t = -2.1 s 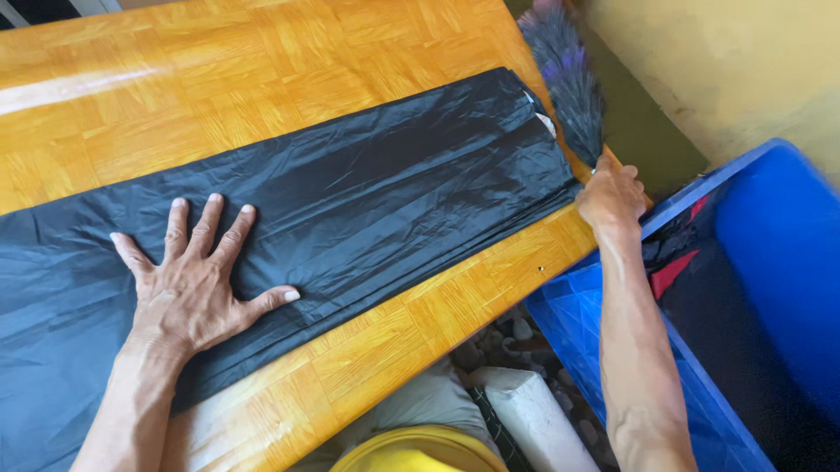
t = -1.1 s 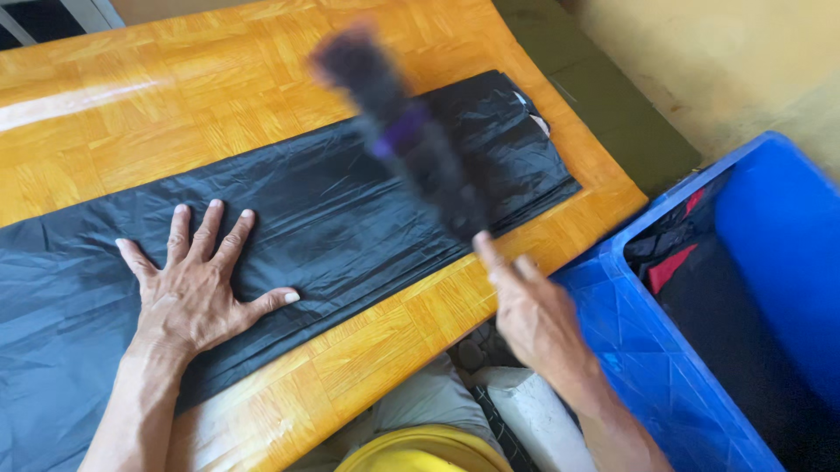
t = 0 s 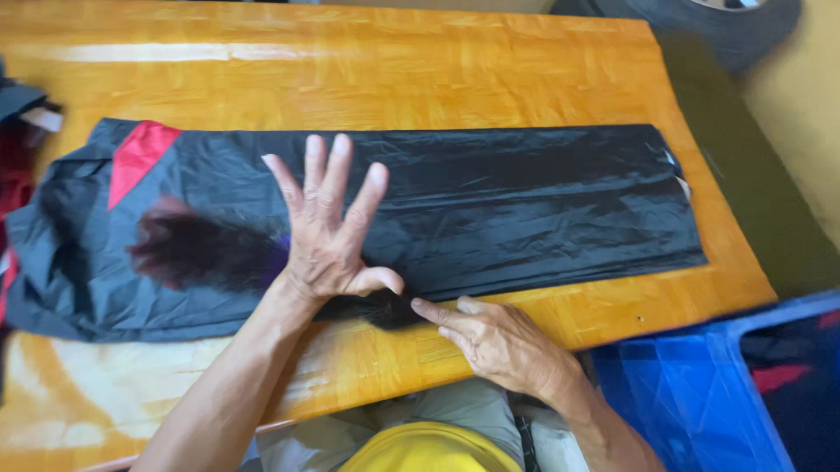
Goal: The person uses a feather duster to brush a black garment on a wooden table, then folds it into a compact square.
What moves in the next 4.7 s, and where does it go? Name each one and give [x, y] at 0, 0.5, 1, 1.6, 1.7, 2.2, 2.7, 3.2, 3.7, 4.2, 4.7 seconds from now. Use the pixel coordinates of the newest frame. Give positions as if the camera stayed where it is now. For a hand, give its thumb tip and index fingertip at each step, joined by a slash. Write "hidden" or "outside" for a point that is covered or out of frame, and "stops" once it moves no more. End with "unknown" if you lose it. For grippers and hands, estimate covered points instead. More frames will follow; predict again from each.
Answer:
feather duster with green handle: [269, 265] [680, 211] [742, 183] [731, 200] stops
black garment with red patch: [367, 220] [367, 220] [367, 220] [367, 220] [367, 220] [367, 220] [367, 220] [367, 220] [367, 220] [381, 211] [372, 247]
left hand: [401, 290]/[381, 175] [417, 281]/[419, 210] [420, 281]/[420, 207] [414, 260]/[391, 195] [406, 258]/[370, 189] [323, 241]/[273, 192] [268, 222]/[205, 193] [418, 265]/[397, 215] [430, 283]/[413, 238] [430, 289]/[414, 235] [423, 285]/[412, 248]
right hand: [445, 333]/[412, 303] [689, 321]/[696, 278] [716, 266]/[755, 231] [491, 260]/[498, 236] [491, 258]/[498, 232] [467, 244]/[483, 208] [414, 261]/[414, 204] [413, 263]/[414, 204] [397, 175]/[396, 139] [400, 152]/[397, 140] [424, 264]/[418, 257]

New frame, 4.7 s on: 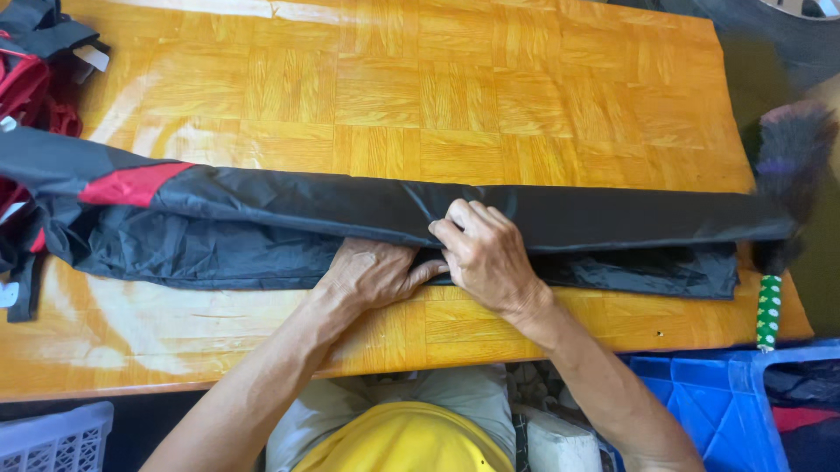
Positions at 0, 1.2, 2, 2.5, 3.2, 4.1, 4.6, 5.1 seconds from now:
feather duster with green handle: [787, 216] [787, 216] [787, 216] [787, 216] [787, 216] [787, 216] [787, 216] [753, 163]
left hand: [439, 266]/[433, 227] [300, 261]/[271, 196] [370, 236]/[380, 210] [367, 239]/[386, 217] [400, 260]/[384, 243] [452, 236]/[434, 181] [451, 245]/[427, 176] [449, 251]/[416, 174]
right hand: [444, 244]/[439, 236] [430, 238]/[395, 222] [428, 242]/[404, 220] [430, 264]/[445, 222] [648, 246]/[648, 259] [457, 227]/[477, 177] [647, 213]/[686, 188] [715, 266]/[740, 232]

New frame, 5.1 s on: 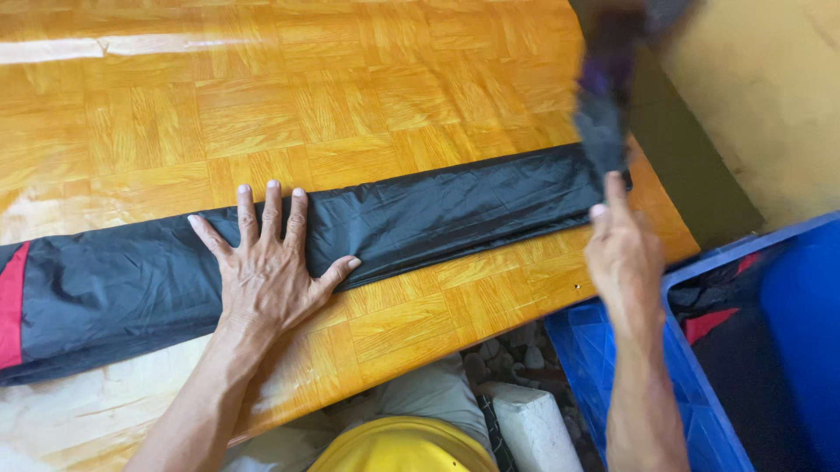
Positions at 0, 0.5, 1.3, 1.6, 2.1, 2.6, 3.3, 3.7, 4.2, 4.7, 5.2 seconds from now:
feather duster with green handle: [604, 111] [612, 188] [442, 202] [338, 229] [224, 259] [116, 256] [620, 100] [619, 84] hidden hidden hidden
left hand: [354, 262]/[299, 192] [355, 265]/[302, 194] [248, 280]/[145, 233] [238, 280]/[138, 240] [243, 290]/[152, 253] [235, 293]/[192, 282] [243, 277]/[151, 238] [253, 282]/[192, 229] [216, 282]/[194, 234] [170, 265]/[116, 227] [145, 267]/[103, 226]
right hand: [601, 211]/[613, 175] [646, 294]/[639, 259] [476, 324]/[474, 275] [432, 338]/[415, 289] [375, 313]/[341, 269] [279, 302]/[239, 268] [628, 159]/[635, 152] [585, 119]/[584, 100] [218, 266]/[191, 219] [210, 281]/[192, 222] [157, 304]/[136, 243]

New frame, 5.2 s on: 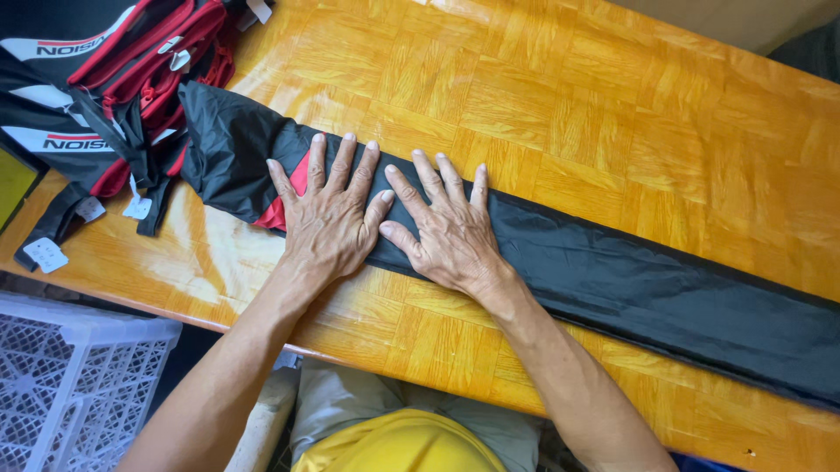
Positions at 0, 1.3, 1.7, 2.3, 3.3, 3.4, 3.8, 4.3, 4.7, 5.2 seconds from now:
left hand: [388, 194]/[376, 146] [338, 163]/[285, 106] [318, 158]/[284, 103] [397, 213]/[390, 145] [392, 193]/[393, 145] [380, 193]/[381, 143] [324, 171]/[305, 122] [306, 155]/[276, 107] [295, 149]/[281, 108] [394, 192]/[379, 137]
right hand: [382, 229]/[391, 172] [384, 230]/[390, 171] [376, 243]/[390, 171] [373, 249]/[390, 171] [366, 180]/[381, 134] [364, 189]/[372, 143] [338, 212]/[355, 157] [333, 233]/[357, 162] [326, 251]/[354, 162] [337, 256]/[370, 160]

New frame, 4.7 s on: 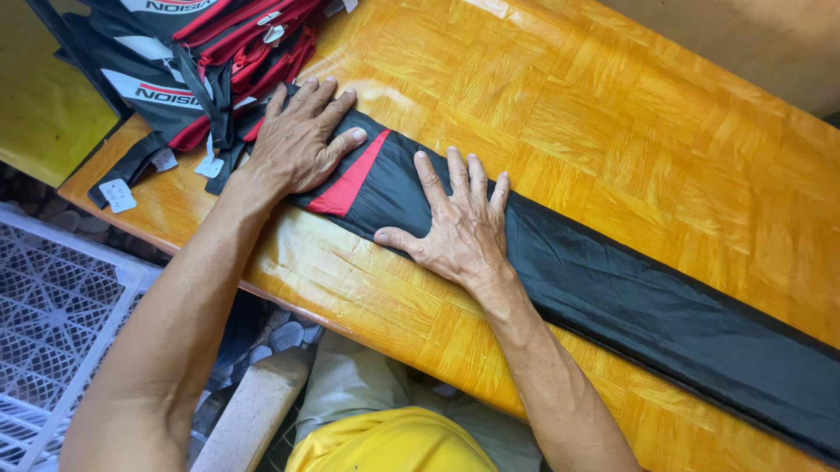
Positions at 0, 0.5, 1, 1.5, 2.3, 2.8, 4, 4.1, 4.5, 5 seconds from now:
left hand: [362, 135]/[353, 94] [452, 192]/[445, 137] [458, 216]/[445, 142] [521, 258]/[521, 188] [571, 286]/[591, 233] [636, 329]/[655, 271] [708, 371]/[735, 324] [739, 384]/[772, 341] [755, 396]/[807, 355] [761, 397]/[804, 355]
right hand: [377, 237]/[418, 156] [385, 243]/[432, 158] [469, 269]/[529, 199] [476, 272]/[528, 197] [577, 278]/[619, 233] [652, 298]/[692, 265] [789, 356]/outside [788, 356]/outside [771, 349]/[811, 324] outside

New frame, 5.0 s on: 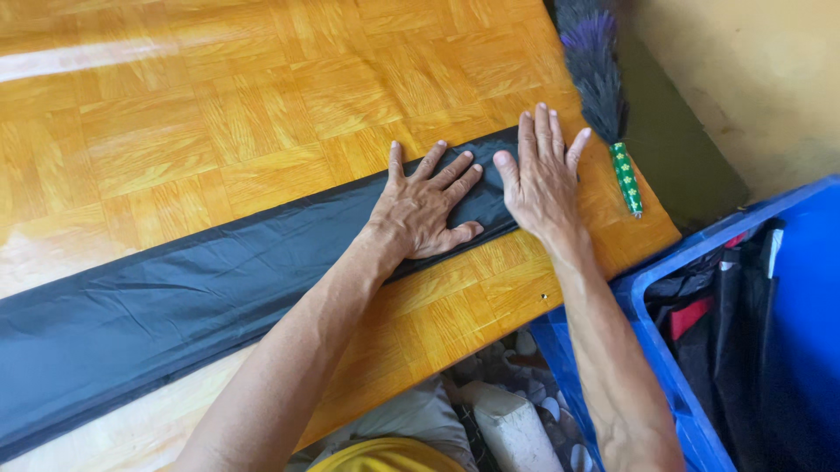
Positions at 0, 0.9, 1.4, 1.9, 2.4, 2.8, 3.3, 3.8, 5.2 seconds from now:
left hand: [476, 230]/[479, 170] [320, 269]/[289, 210] [58, 329]/outside [27, 346]/outside outside outside outside outside [227, 297]/[204, 241]
right hand: [500, 154]/[524, 114] [445, 192]/[456, 143] [445, 193]/[457, 144] [351, 237]/[372, 163] [29, 447]/outside [34, 435]/outside [34, 434]/outside [37, 431]/outside [215, 347]/[211, 235]

